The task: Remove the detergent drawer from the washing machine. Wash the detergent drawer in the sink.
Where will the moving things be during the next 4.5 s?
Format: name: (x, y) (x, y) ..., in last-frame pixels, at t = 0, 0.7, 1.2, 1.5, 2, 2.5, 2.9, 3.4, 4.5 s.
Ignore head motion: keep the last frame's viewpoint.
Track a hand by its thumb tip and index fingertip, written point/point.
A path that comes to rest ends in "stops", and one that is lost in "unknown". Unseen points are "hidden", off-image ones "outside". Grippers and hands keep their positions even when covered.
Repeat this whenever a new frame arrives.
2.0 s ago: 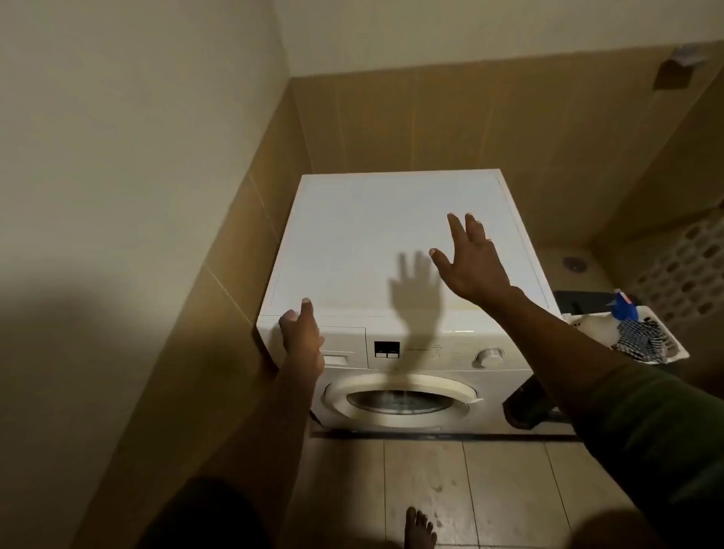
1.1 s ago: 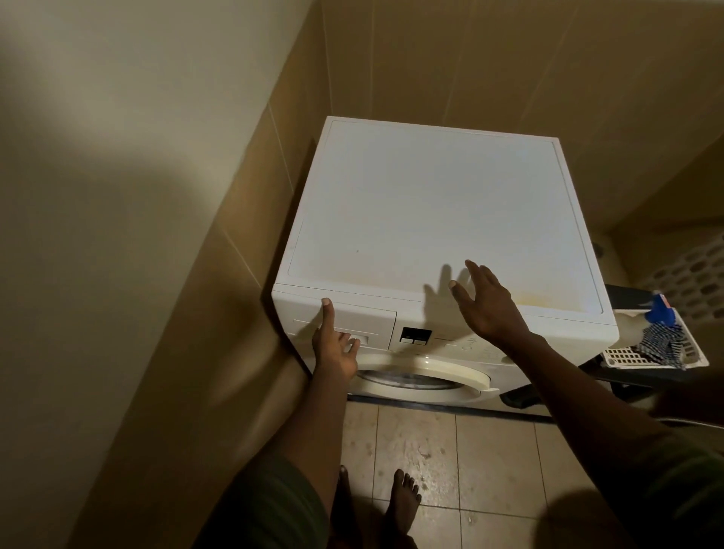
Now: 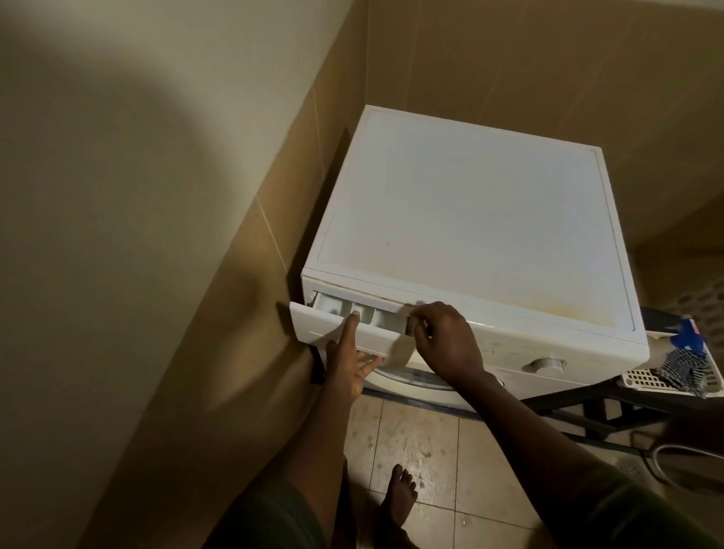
white detergent drawer with blue insert: (352, 323) (345, 348) (345, 349) (345, 347) (343, 350) (340, 376) (425, 452) outside hidden
left hand: (362, 318)/(351, 327) (346, 376)/(342, 379) (347, 379)/(348, 382) (348, 379)/(348, 383) (345, 384)/(345, 387) (333, 423)/(339, 423) (409, 508)/(406, 495) outside unknown
right hand: (420, 323)/(411, 317) (382, 350)/(379, 324) (372, 338)/(366, 310) (373, 349)/(366, 313) (380, 340)/(367, 308) (377, 377)/(364, 345) (507, 455)/(514, 427) outside unknown

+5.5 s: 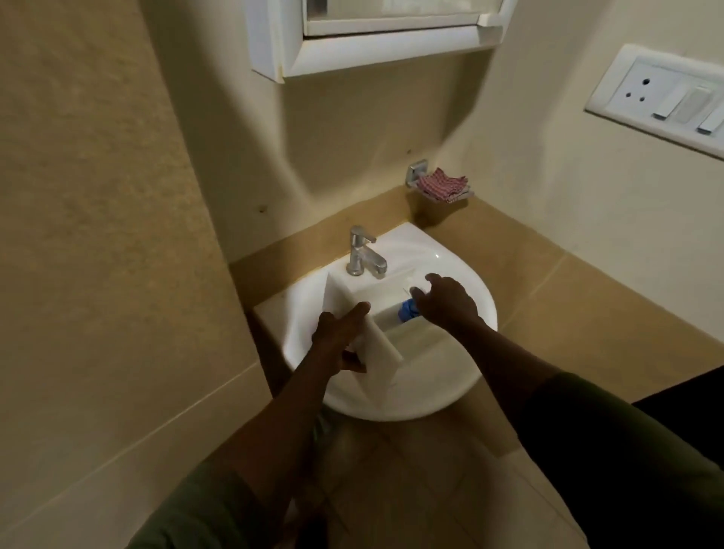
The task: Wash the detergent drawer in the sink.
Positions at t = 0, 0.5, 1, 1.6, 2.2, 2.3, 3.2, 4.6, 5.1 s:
white detergent drawer with blue insert: (382, 323) (395, 317) (399, 309) (396, 312) stops
left hand: (375, 305)/(347, 318) (378, 309)/(346, 321) (383, 307)/(351, 317) (380, 313)/(351, 322) (374, 319)/(350, 326) (374, 320)/(352, 326) (373, 327)/(355, 324) (368, 325)/(356, 295) (368, 325)/(361, 293)
right hand: (412, 286)/(428, 278) (374, 230)/(383, 219) (365, 236)/(373, 243) (381, 244)/(384, 236) (390, 258)/(390, 255) (391, 278)/(391, 277) (366, 316)/(369, 310) (376, 301)/(383, 299) (375, 299)/(388, 289)

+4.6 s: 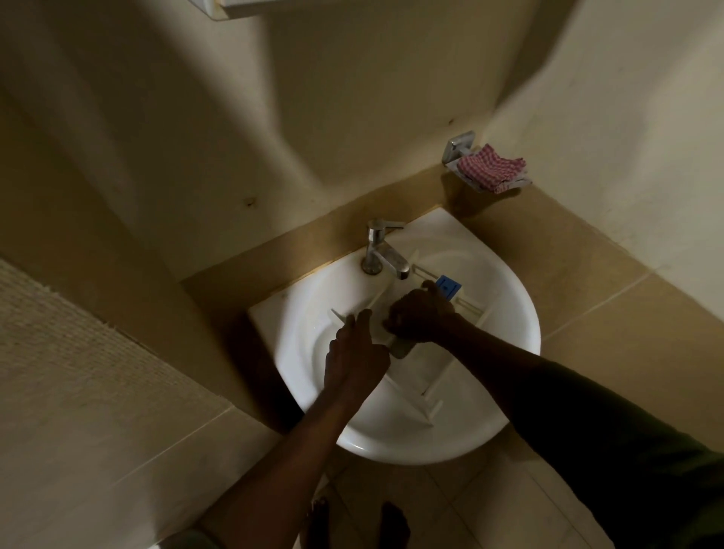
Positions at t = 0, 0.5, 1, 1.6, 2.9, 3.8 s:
white detergent drawer with blue insert: (413, 336) (413, 336) (413, 335) (414, 337) (414, 332) (448, 355)
left hand: (379, 349)/(368, 306) (379, 348)/(374, 305) (379, 331)/(376, 336) (369, 333)/(371, 337) (374, 349)/(385, 333) (391, 313)/(367, 289)
right hand: (393, 311)/(402, 307) (392, 309)/(409, 294) (395, 310)/(404, 305) (375, 336)/(377, 316) (452, 297)/(484, 262) (468, 300)/(467, 286)

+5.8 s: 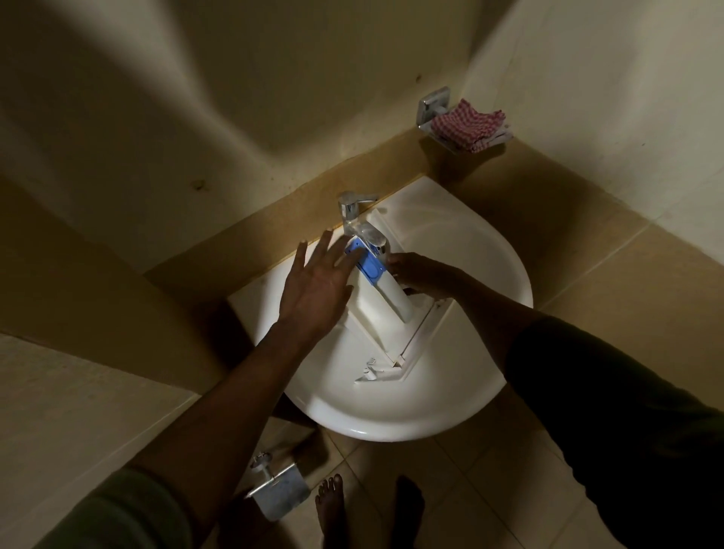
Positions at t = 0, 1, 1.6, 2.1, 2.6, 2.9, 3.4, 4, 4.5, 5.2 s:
white detergent drawer with blue insert: (382, 298) (388, 296) (387, 297) (385, 297) (389, 297) (388, 298) (388, 299) (382, 297) (403, 289) (410, 290)
left hand: (350, 283)/(356, 248) (338, 287)/(355, 254) (340, 288)/(359, 258) (336, 289)/(352, 261) (339, 293)/(350, 269) (338, 294)/(350, 268) (342, 290)/(354, 262) (342, 276)/(332, 255) (364, 282)/(351, 268) (353, 274)/(350, 264)
right hand: (394, 277)/(385, 269) (416, 292)/(405, 284) (392, 252)/(389, 252) (406, 292)/(400, 296) (410, 290)/(399, 283) (407, 285)/(401, 277) (394, 263)/(385, 252) (417, 279)/(425, 277) (439, 248)/(441, 248) (417, 263)/(412, 261)

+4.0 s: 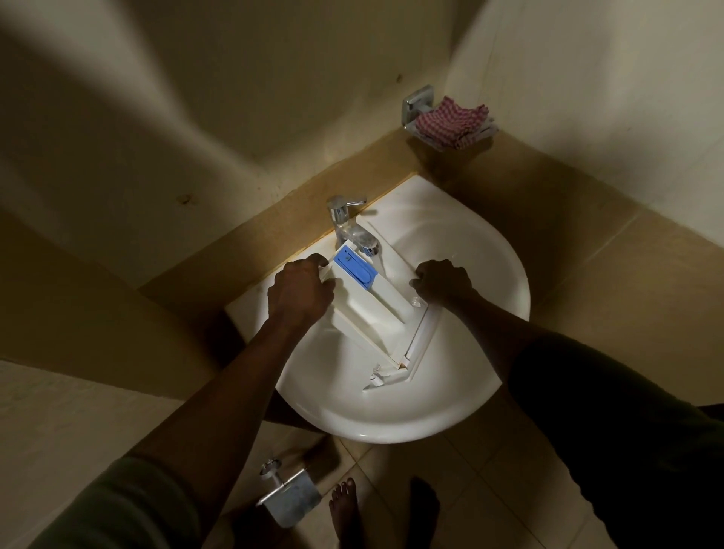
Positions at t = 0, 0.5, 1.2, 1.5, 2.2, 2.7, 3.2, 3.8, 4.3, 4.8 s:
white detergent drawer with blue insert: (378, 299) (398, 290) (405, 289) stops
left hand: (335, 280)/(324, 260) (357, 285)/(344, 271) (346, 277)/(343, 267) (351, 277)/(345, 255) (371, 292)/(374, 268) stops
right hand: (413, 279)/(421, 276) (432, 246)/(434, 246) (410, 262)/(405, 261) (402, 273)/(400, 277) (402, 283)/(403, 287) (415, 291)/(410, 293) (430, 296)/(427, 287) (403, 305)/(399, 282) (420, 300)/(424, 278) (427, 274)/(427, 268)

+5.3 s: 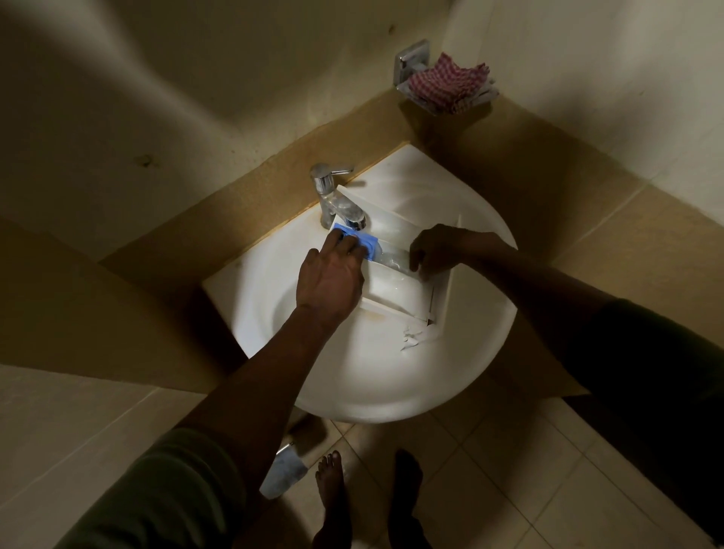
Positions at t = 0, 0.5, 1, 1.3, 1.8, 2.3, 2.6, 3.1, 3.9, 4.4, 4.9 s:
white detergent drawer with blue insert: (391, 264) (391, 263) (395, 282) (356, 287) (360, 274) (357, 272) (358, 274) (353, 288) (352, 296) (350, 299) (361, 302)
left hand: (354, 271)/(358, 247) (347, 252)/(335, 226) (343, 250)/(322, 242) (336, 260)/(294, 256) (334, 255)/(301, 240) (326, 252)/(303, 229) (320, 260)/(322, 254) (317, 279)/(304, 277) (318, 277)/(305, 279) (317, 280)/(301, 285) (325, 279)/(313, 284)
right hand: (422, 273)/(418, 266) (402, 257)/(409, 253) (407, 267)/(410, 256) (379, 268)/(375, 265) (405, 269)/(391, 254) (401, 273)/(384, 255) (387, 280)/(364, 253) (387, 277)/(366, 258) (355, 187)/(347, 157) (367, 239)/(391, 225) (405, 251)/(415, 255)

